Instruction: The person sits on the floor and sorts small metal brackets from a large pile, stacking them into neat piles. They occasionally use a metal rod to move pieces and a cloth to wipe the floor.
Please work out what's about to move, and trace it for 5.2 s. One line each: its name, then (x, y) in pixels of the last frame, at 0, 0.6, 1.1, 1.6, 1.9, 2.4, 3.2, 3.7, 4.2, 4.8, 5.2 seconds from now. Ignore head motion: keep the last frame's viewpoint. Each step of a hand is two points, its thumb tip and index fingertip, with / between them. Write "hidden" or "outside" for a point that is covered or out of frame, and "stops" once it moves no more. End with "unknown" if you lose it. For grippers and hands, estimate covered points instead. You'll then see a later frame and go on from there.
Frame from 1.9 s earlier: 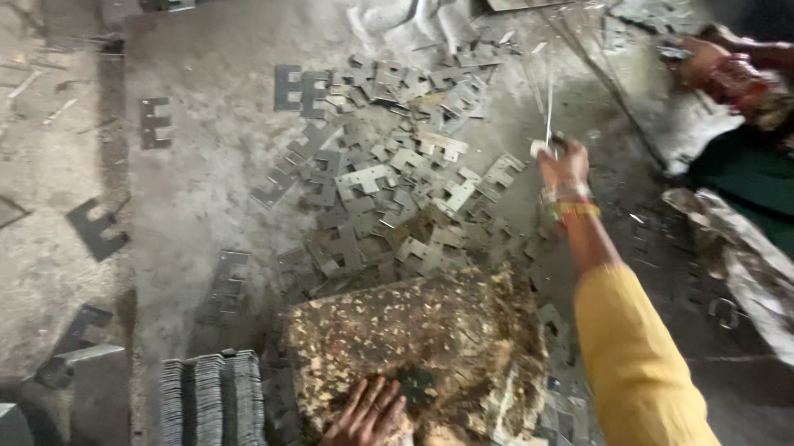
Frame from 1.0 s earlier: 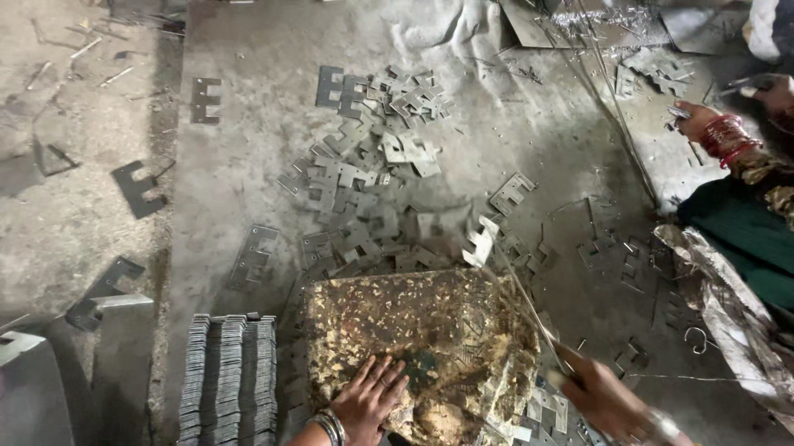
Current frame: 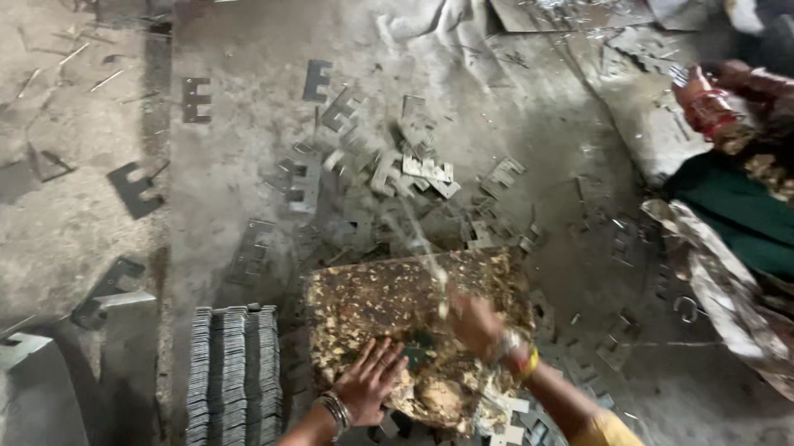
bent two-pronged metal rod: (423, 245) (458, 197) (503, 242) (559, 262) (630, 269) (592, 258) (546, 297) (563, 293) (659, 362) (528, 300) (380, 254)
worn brown mottled sheet: (416, 337) (413, 339) (413, 330) (394, 363) (371, 342) (402, 253) (497, 176) (548, 157) (529, 167) stops
left hand: (385, 409)/(403, 356) (381, 409)/(405, 359) (382, 371)/(409, 347) (338, 355)/(395, 342) (286, 346)/(363, 317) (307, 282)/(337, 222) (423, 160)/(472, 109) (507, 200)/(526, 124) (284, 366)/(297, 315) outside/(271, 407) outside
right hand: (450, 312)/(445, 287) (477, 222)/(474, 222) (521, 273)/(506, 274) (560, 323)/(573, 298) (600, 305)/(598, 314) (596, 336)/(610, 309) (545, 402)/(556, 367) (562, 391)/(581, 360) (619, 417)/(642, 400) (566, 415)/(569, 371) (449, 328)/(443, 295)

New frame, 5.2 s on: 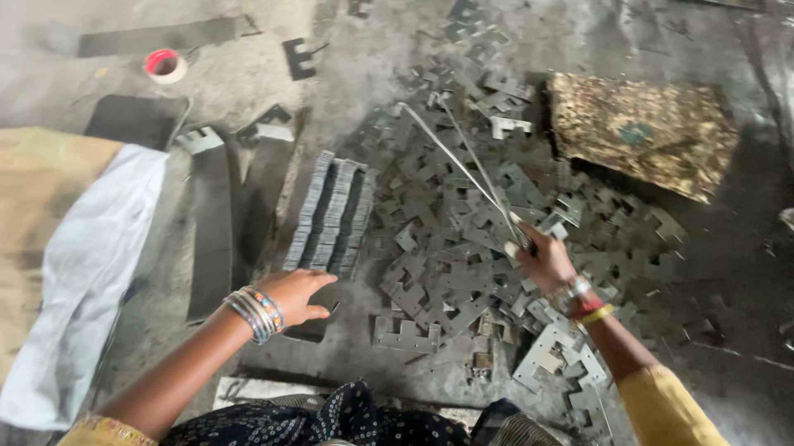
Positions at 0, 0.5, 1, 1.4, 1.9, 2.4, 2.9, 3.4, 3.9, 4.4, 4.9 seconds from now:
bent two-pronged metal rod: (474, 173) (478, 206) (512, 222) (505, 243) (479, 270) (662, 317) (722, 329) (692, 321) stops
bunch of E-shaped metal brackets: hidden hidden hidden hidden hidden hidden hidden hidden hidden (436, 249) (418, 241)
left hand: (328, 315)/(335, 275) (313, 330)/(320, 288) (364, 323)/(371, 285) (361, 352)/(367, 311) (358, 361)/(365, 313) (357, 342)/(366, 290) (418, 276)/(429, 228) (429, 234)/(420, 219) (421, 265)/(408, 250) (436, 246)/(427, 242) (378, 212)/(421, 220)
right hand: (517, 251)/(521, 222) (550, 285)/(545, 261) (588, 328)/(586, 296) (591, 326)/(578, 299) (575, 326)/(573, 299) (660, 391)/(668, 366) (702, 415)/(725, 407) (609, 335)/(614, 307) (489, 275)/(477, 251) (498, 266)/(507, 249) (500, 265)/(511, 254)

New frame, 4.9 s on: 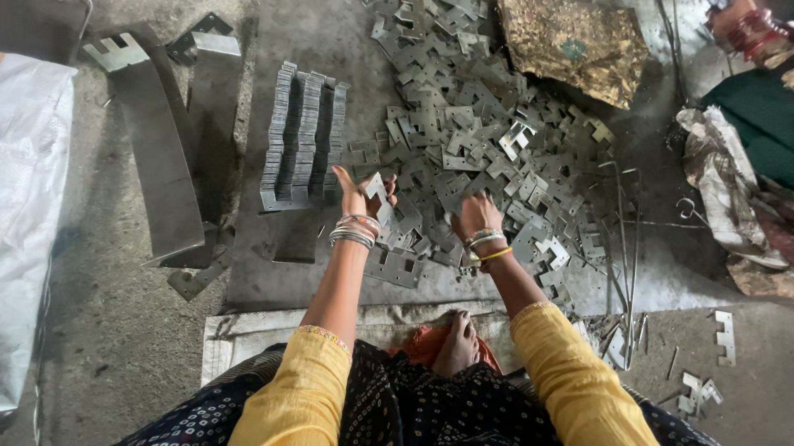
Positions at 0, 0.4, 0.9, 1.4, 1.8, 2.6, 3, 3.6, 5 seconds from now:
bunch of E-shaped metal brackets: (377, 198) (377, 205) (394, 232) (401, 234) (403, 223) (410, 219) (407, 213) (402, 225) (404, 208)
left hand: (331, 168)/(379, 176) (328, 176)/(377, 181) (395, 206)/(382, 182) (402, 206)/(395, 200) (402, 196)/(389, 188) (402, 183)/(393, 202) (405, 194)/(404, 198) (410, 208)/(397, 210) (411, 194)/(403, 195)
right hand: (454, 217)/(463, 206) (459, 206)/(463, 197) (444, 209)/(450, 202) (486, 209)/(480, 194) (489, 206)/(471, 186) (468, 203)/(461, 174) (469, 214)/(446, 209) (479, 202)/(458, 193) (487, 180)/(489, 175)

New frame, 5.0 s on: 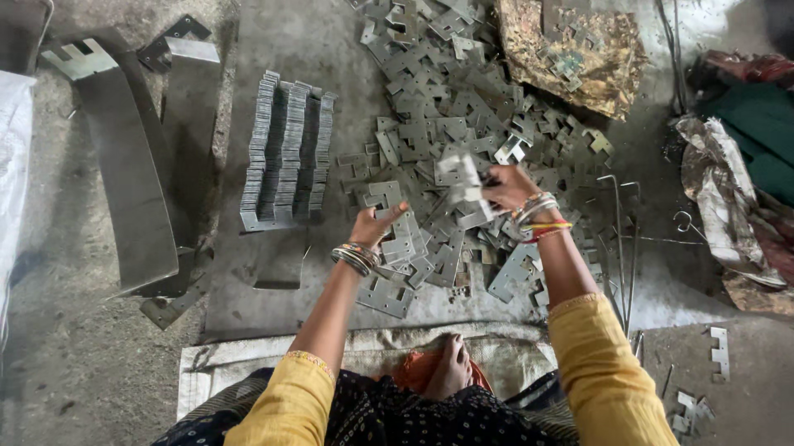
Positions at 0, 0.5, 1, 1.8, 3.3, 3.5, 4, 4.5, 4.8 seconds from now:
bunch of E-shaped metal brackets: (395, 221) (387, 216) (390, 223) (386, 224) (360, 210) (361, 215) (367, 226) (357, 216) (360, 213)
left hand: (402, 207)/(393, 207) (396, 213)/(384, 206) (388, 200)/(372, 205) (391, 211)/(387, 207) (372, 206)/(362, 200) (372, 207)/(361, 200) (351, 188)/(348, 207) (362, 201)/(354, 204) (336, 185)/(339, 179)
right hand: (480, 194)/(482, 188) (475, 182)/(477, 164) (456, 196)/(442, 174) (464, 175)/(444, 152) (418, 198)/(402, 186) (419, 194)/(397, 175) (413, 195)/(413, 180) (420, 193)/(420, 178) (409, 226)/(415, 202)

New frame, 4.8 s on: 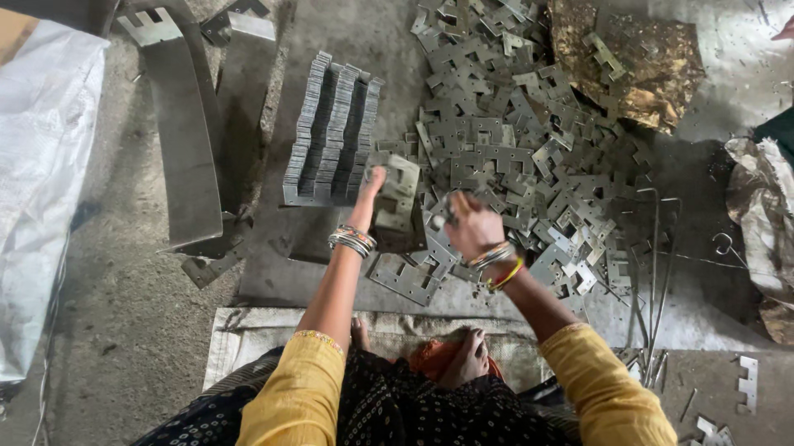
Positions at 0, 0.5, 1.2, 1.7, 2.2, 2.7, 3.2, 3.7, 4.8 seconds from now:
bunch of E-shaped metal brackets: (396, 204) (393, 204) (396, 212) (405, 215) (406, 217) (405, 214) (422, 224) (425, 217) (355, 235)
left hand: (377, 175)/(379, 169) (401, 186)/(380, 186) (394, 184)/(387, 184) (398, 191)/(399, 192) (393, 182)/(401, 191) (400, 193)/(403, 188) (418, 201)/(397, 202) (421, 197)/(400, 189) (340, 233)/(348, 215)
right hand: (444, 222)/(453, 199) (463, 214)/(473, 203) (458, 206)/(469, 198) (492, 207)/(469, 195) (448, 205)/(459, 201) (464, 197)/(471, 183) (446, 210)/(443, 201) (439, 214)/(439, 205) (365, 249)/(370, 210)

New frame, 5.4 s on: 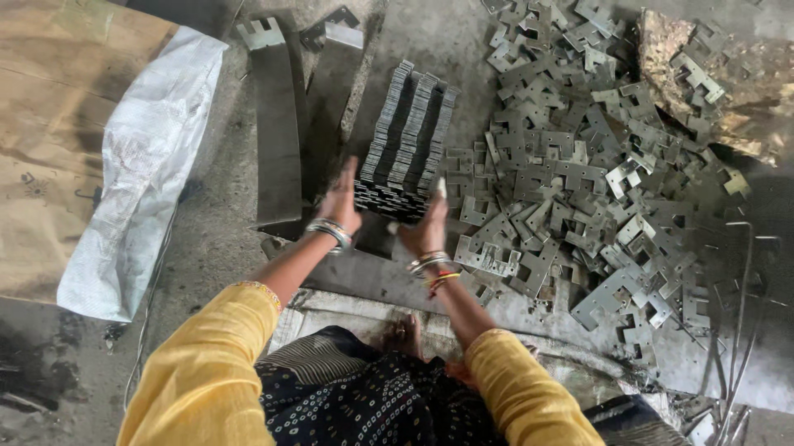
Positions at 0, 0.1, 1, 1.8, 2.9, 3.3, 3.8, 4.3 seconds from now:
bunch of E-shaped metal brackets: hidden hidden (461, 198) (459, 227) (441, 223) (463, 229) (470, 223) (475, 218)
left hand: (354, 212)/(349, 153) (357, 211)/(354, 152) (457, 185)/(454, 195) (453, 179)/(453, 186) (456, 207)/(458, 200) (465, 199)/(466, 195) (465, 186)/(477, 200) (477, 180)/(479, 193)
right hand: (392, 220)/(443, 180) (384, 220)/(434, 178) (494, 241)/(488, 213) (520, 248)/(507, 230) (495, 266)/(499, 247) (577, 190)/(575, 161) (578, 191)/(578, 161) (517, 150)/(534, 145)

